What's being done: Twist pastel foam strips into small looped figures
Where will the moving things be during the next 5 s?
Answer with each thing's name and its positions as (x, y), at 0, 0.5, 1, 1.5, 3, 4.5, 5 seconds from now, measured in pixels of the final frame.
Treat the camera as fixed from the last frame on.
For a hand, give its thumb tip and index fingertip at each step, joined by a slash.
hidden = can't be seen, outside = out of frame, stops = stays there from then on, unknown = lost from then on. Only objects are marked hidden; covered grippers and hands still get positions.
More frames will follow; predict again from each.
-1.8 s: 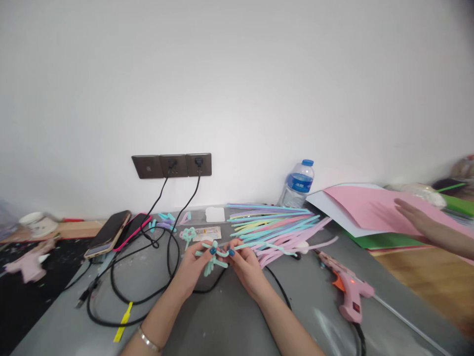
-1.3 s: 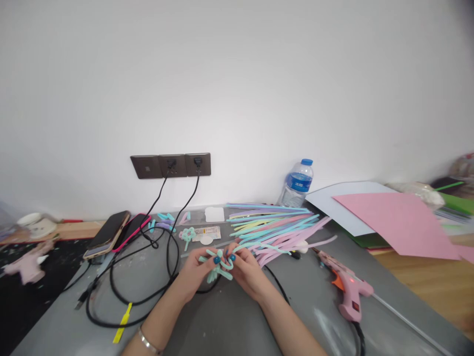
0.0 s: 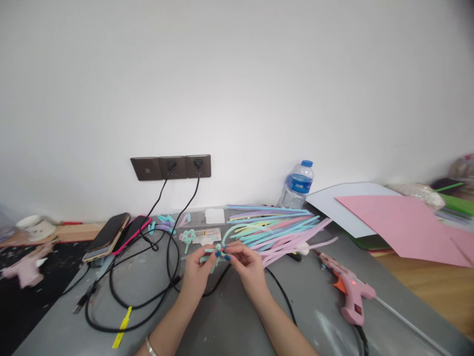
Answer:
mint green pipe cleaner figure: (218, 252) (220, 250) (220, 251) (220, 252) (215, 255) (218, 286) (219, 288)
left hand: (219, 251)/(222, 250) (219, 252)/(223, 251) (220, 253)/(223, 254) (221, 254)/(220, 246) (217, 252)/(215, 252) (231, 278)/(228, 277) (232, 280)/(229, 279)
right hand: (228, 254)/(227, 251) (230, 252)/(229, 251) (226, 253)/(226, 250) (226, 252)/(225, 253) (225, 253)/(223, 254) (220, 266)/(215, 270) (225, 268)/(219, 273)

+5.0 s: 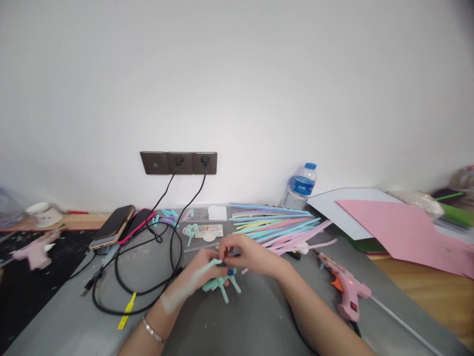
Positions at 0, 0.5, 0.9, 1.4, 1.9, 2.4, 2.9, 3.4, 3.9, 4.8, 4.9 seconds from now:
mint green pipe cleaner figure: (221, 279) (220, 280) (217, 274) (218, 272) (222, 261) (223, 265) (219, 267) (223, 267) (220, 263) (224, 260) (224, 260)
left hand: (234, 272)/(230, 271) (233, 277)/(228, 276) (225, 268)/(221, 268) (227, 265)/(220, 260) (227, 250)/(226, 253) (230, 254)/(229, 256) (227, 255)/(225, 257) (226, 253)/(229, 253) (224, 246)/(225, 251) (228, 253)/(223, 253) (227, 253)/(222, 252)
right hand: (228, 260)/(222, 264) (225, 261)/(223, 267) (229, 269)/(224, 271) (233, 261)/(224, 262) (235, 256)/(231, 259) (233, 253)/(234, 256) (227, 257)/(227, 261) (228, 256)/(228, 261) (230, 256)/(231, 257) stops

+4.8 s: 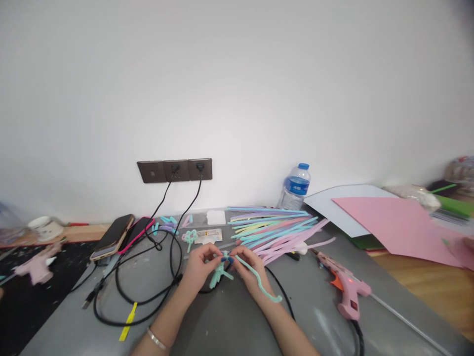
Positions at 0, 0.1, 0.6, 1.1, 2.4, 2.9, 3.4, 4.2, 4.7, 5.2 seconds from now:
mint green pipe cleaner figure: (223, 265) (223, 265) (223, 263) (224, 264) (223, 262) (224, 260) (226, 261) (226, 258) (225, 258) (222, 255)
left hand: (226, 258)/(221, 258) (226, 257)/(221, 257) (226, 256)/(226, 256) (228, 261)/(225, 258) (223, 252)/(224, 252) (226, 255)/(223, 252) (227, 266)/(231, 255) (228, 257)/(229, 259) (227, 257)/(230, 260) (223, 250)/(223, 254)
right hand: (230, 258)/(232, 258) (230, 258)/(231, 259) (232, 258)/(233, 259) (232, 259)/(229, 259) (233, 259)/(231, 257) (231, 261)/(234, 260) (232, 263)/(234, 265) (234, 256)/(235, 259) (232, 258)/(232, 259) (242, 250)/(236, 249)

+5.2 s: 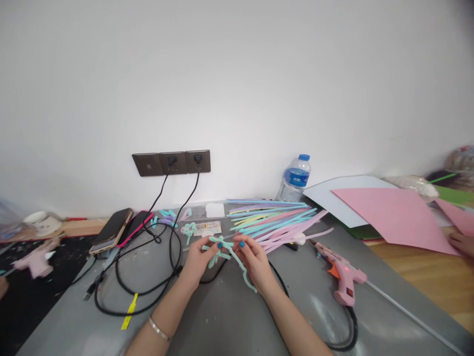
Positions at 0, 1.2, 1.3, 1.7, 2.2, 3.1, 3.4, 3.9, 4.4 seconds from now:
mint green pipe cleaner figure: (221, 247) (224, 253) (224, 253) (223, 252) (223, 252) (229, 258) (227, 258) (232, 273) (229, 268)
left hand: (221, 242)/(221, 246) (227, 251)/(230, 249) (226, 250)/(229, 249) (223, 243)/(224, 248) (224, 243)/(226, 246) (231, 253)/(232, 249) (231, 252)/(230, 250) (237, 274)/(230, 259) (232, 269)/(231, 251)
right hand: (241, 241)/(234, 241) (232, 250)/(230, 253) (231, 250)/(229, 254) (231, 251)/(231, 254) (233, 250)/(233, 258) (236, 247)/(237, 250) (236, 247)/(237, 247) (232, 261)/(232, 261) (229, 257)/(226, 260)

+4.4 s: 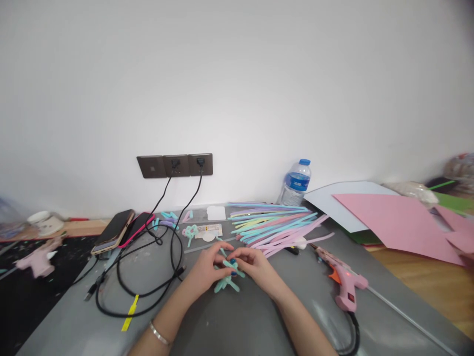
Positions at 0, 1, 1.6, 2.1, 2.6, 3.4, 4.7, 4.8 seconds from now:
mint green pipe cleaner figure: (230, 271) (230, 264) (228, 251) (227, 252) (219, 250) stops
left hand: (234, 272)/(233, 253) (229, 253)/(226, 251) (235, 263)/(232, 256) (229, 259)/(232, 253) (230, 258)/(228, 257) (223, 247)/(220, 249) (229, 248)/(227, 247) (229, 249)/(229, 245)
right hand: (231, 260)/(228, 263) (233, 257)/(238, 256) (236, 247)/(241, 250) (234, 245)/(235, 248) (228, 246)/(228, 248) (232, 252)/(229, 254) (232, 249)/(229, 250) (233, 247)/(229, 249)

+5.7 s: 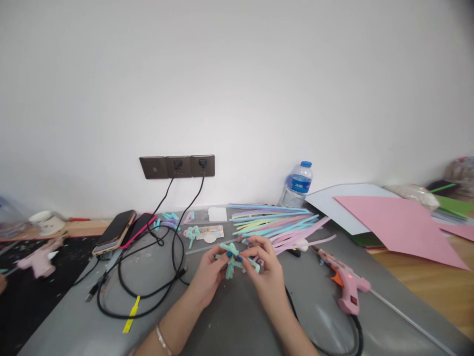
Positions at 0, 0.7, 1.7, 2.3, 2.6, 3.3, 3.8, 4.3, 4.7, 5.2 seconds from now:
mint green pipe cleaner figure: (233, 256) (240, 267) (229, 254) (238, 268) (237, 263) (224, 249) (226, 246) (232, 248) (235, 247) (234, 255)
left hand: (234, 252)/(235, 252) (240, 262)/(241, 258) (231, 250)/(230, 250) (236, 263)/(237, 259) (236, 263)/(237, 264) (227, 254)/(230, 253) (223, 252)/(227, 253) (222, 255)/(230, 249) (228, 261)/(237, 250) (227, 256)/(235, 254)
right hand: (244, 255)/(242, 258) (248, 251)/(247, 252) (240, 256)/(238, 259) (243, 256)/(247, 255) (244, 251)/(246, 252) (232, 251)/(230, 254) (234, 247)/(240, 245) (230, 252)/(240, 253) (236, 248)/(245, 250) (233, 251)/(237, 244)

